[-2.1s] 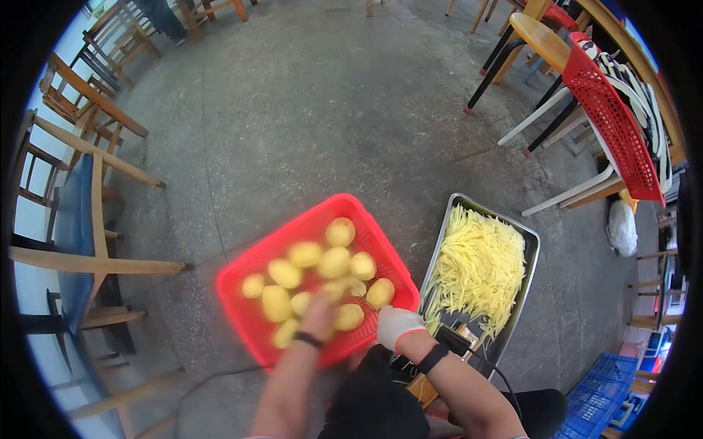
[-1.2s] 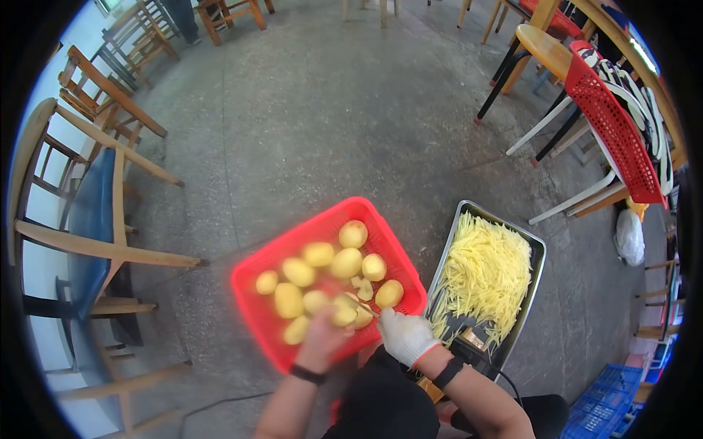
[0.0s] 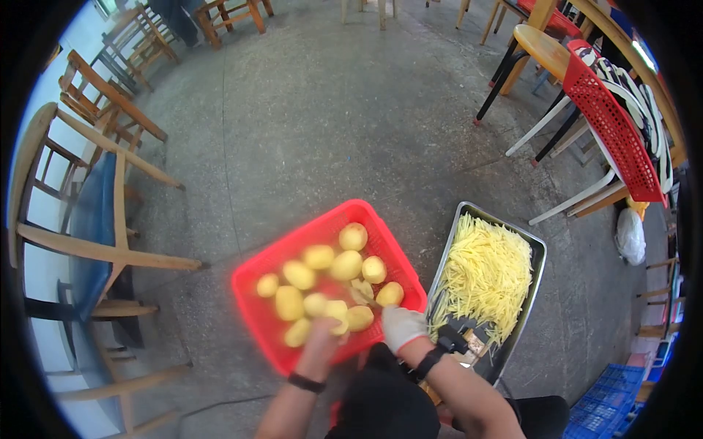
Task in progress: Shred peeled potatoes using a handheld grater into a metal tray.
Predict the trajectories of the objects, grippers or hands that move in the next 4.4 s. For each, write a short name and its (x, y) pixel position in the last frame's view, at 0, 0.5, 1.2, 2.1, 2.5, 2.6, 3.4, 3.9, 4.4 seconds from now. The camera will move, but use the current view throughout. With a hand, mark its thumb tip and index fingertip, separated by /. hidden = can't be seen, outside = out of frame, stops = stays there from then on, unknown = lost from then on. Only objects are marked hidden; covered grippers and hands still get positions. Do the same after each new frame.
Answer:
knife: (370, 300) (367, 306) (363, 327) (357, 324) (359, 328) (360, 327) (359, 319) (380, 301) (367, 313)
left hand: (334, 317)/(337, 305) (340, 317)/(327, 299) (347, 328)/(343, 308) (349, 330)/(346, 312) (321, 303)/(338, 299) (324, 304)/(342, 303) (321, 303)/(334, 307) (325, 302)/(335, 301) (338, 310)/(337, 300)
right hand: (391, 319)/(394, 315) (378, 327)/(390, 323) (384, 335)/(392, 329) (389, 333)/(392, 329) (388, 337)/(391, 333) (387, 337)/(390, 334) (385, 332)/(390, 328) (391, 322)/(401, 323) (376, 331)/(389, 326)

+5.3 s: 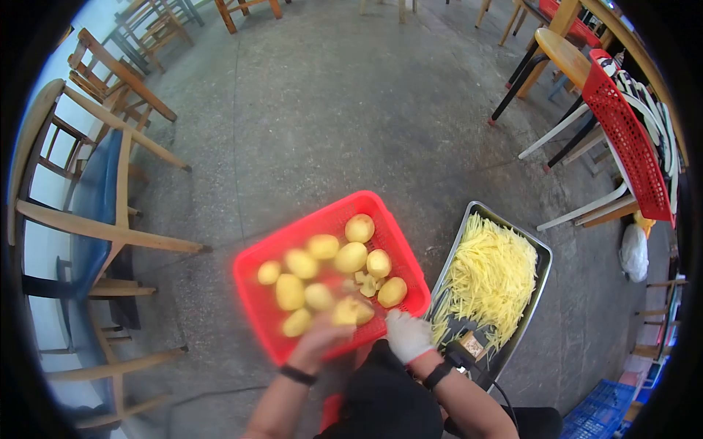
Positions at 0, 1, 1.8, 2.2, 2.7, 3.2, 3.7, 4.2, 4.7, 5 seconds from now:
small peeled potato: (346, 313) (340, 317) (326, 320) (337, 289) (335, 283) stops
knife: (373, 306) (377, 303) (374, 304) (352, 291) (352, 291) (352, 291) (352, 291) (345, 278) (346, 279) (359, 287)
left hand: (357, 325)/(355, 312) (354, 330)/(347, 309) (336, 315)/(334, 314) (340, 286)/(339, 292) (301, 327)/(288, 315) (310, 337)/(303, 314) (312, 312)/(303, 307) (281, 315)/(296, 313) (281, 307)/(300, 306) (281, 306)/(304, 304)
right hand: (395, 322)/(399, 319) (392, 316)/(400, 316) (382, 306)/(387, 305) (406, 316)/(407, 309) (451, 371)/(455, 367) (446, 381)/(450, 375) (405, 312)/(405, 305) (363, 293)/(366, 288) (364, 288)/(366, 287) (372, 298)/(374, 290)

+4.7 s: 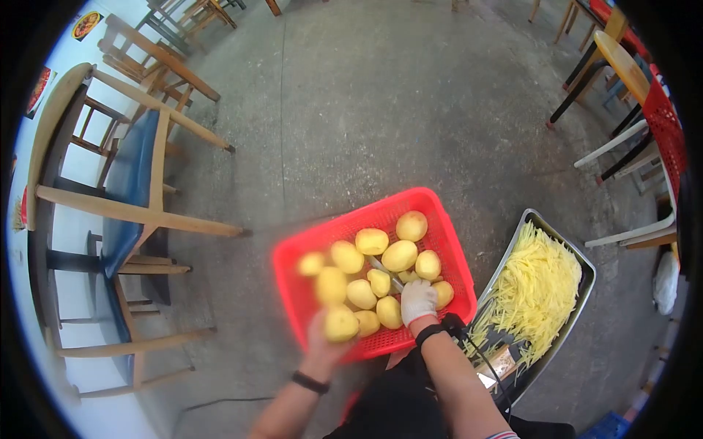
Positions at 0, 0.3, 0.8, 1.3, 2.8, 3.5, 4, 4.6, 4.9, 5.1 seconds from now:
oval peeled potato: (341, 324) (343, 322) (366, 329) (362, 329) (358, 332) (337, 319) (339, 319) (353, 322) stops
knife: (392, 278) (407, 290) (392, 339) (411, 324) (405, 329) (391, 338) (394, 338) (391, 331) (412, 311) (389, 326)
left hand: (321, 304)/(341, 304) (321, 303)/(346, 302) (342, 306)/(367, 303) (343, 306)/(366, 305) (343, 305)/(366, 308) (315, 297)/(330, 293) (317, 298)/(326, 293) (345, 317)/(352, 293) (348, 319)/(350, 293) (345, 312)/(351, 294)
right hand: (409, 289)/(411, 287) (418, 303)/(421, 294) (412, 353)/(426, 344) (427, 336)/(443, 333) (420, 343)/(435, 340) (428, 359)/(444, 349) (414, 359)/(422, 359) (412, 349)/(429, 344) (425, 334)/(442, 333) (408, 347)/(425, 343)

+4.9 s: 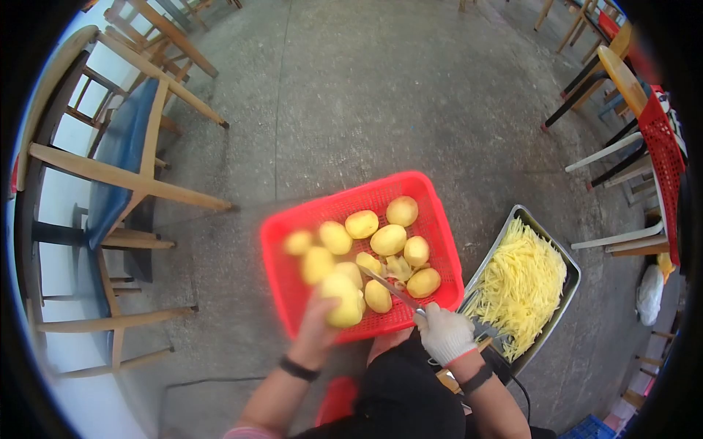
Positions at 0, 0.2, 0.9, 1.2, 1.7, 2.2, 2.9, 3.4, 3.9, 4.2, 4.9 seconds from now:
oval peeled potato: (342, 301) (343, 301) (342, 308) (337, 318) (322, 304) stops
large peeled potato: (317, 264) (317, 264) (317, 264) (317, 264) (318, 262) (325, 278) outside hidden hidden outside outside
knife: (400, 294) (376, 308) (377, 311) (400, 279) (413, 268) stops
wooden handheld grater: (467, 360) (467, 360) (467, 360) (467, 360) (467, 360) (467, 360) (467, 360) (459, 375) (470, 364) (472, 401) (459, 389)
left hand: (337, 296)/(339, 270) (334, 290)/(340, 272) (327, 288)/(345, 286) (325, 300)/(343, 298) (329, 271)/(304, 259) (332, 265)/(330, 261) outside (440, 384)/(438, 377) (444, 384)/(444, 379) (468, 419)/(472, 408) (452, 403)/(454, 395)
right hand: (414, 317)/(430, 318) (397, 329)/(414, 325) (395, 327)/(407, 329) (409, 292)/(422, 300) (434, 330)/(431, 325) (458, 365)/(455, 358) unknown

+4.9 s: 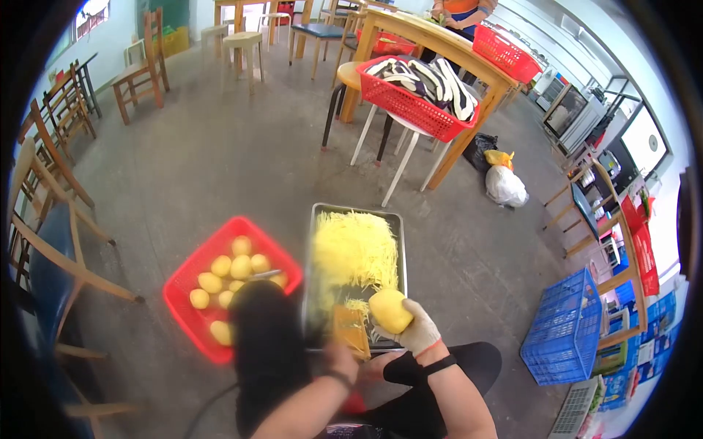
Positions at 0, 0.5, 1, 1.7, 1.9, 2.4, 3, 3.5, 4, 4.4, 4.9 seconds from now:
large peeled potato: (390, 311) (356, 318) (352, 317) (346, 310) (353, 291) (356, 296) (356, 291) (359, 287) (361, 288) (351, 306) (350, 302)
wooden handheld grater: (350, 329) (348, 325) (346, 319) (343, 326) (348, 323) (349, 322) (352, 320) (354, 317) stops
left hand: (344, 334)/(345, 332) (337, 331)/(343, 339) (326, 329)/(334, 334) (329, 332)/(334, 334) (329, 328)/(338, 329) (333, 326)/(336, 327) (334, 326)/(337, 327) (338, 323)/(342, 325) (334, 324)/(337, 327) (332, 325)/(335, 329) (333, 331)/(336, 335)
right hand: (407, 298)/(387, 293) (355, 326)/(366, 308) (346, 327)/(353, 310) (343, 314)/(352, 305) (349, 299)/(356, 292) (352, 298)/(360, 291) (353, 298)/(363, 291) (354, 296)/(361, 287) (358, 287)/(365, 282) (348, 308)/(356, 301) (349, 307)/(356, 298)

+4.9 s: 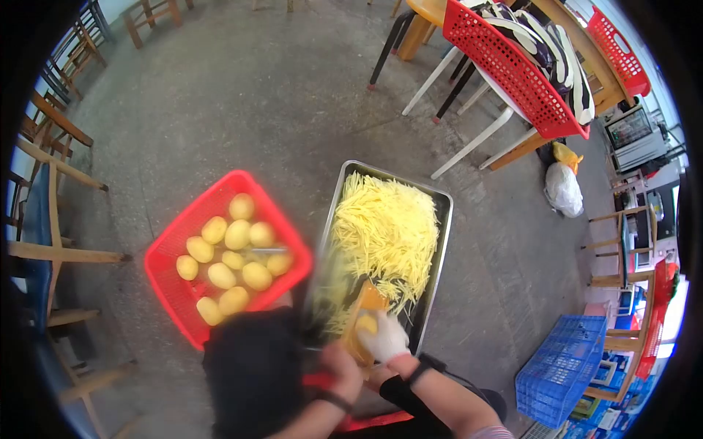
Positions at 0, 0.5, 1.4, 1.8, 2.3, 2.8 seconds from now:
large peeled potato: (366, 325) (370, 324) (368, 341) (384, 316) (367, 345) (367, 327)
right hand: (363, 324)/(375, 309) (367, 323)/(380, 310) (365, 338)/(377, 322) (383, 301)/(382, 297) (364, 347)/(375, 327) (365, 325)/(377, 313)

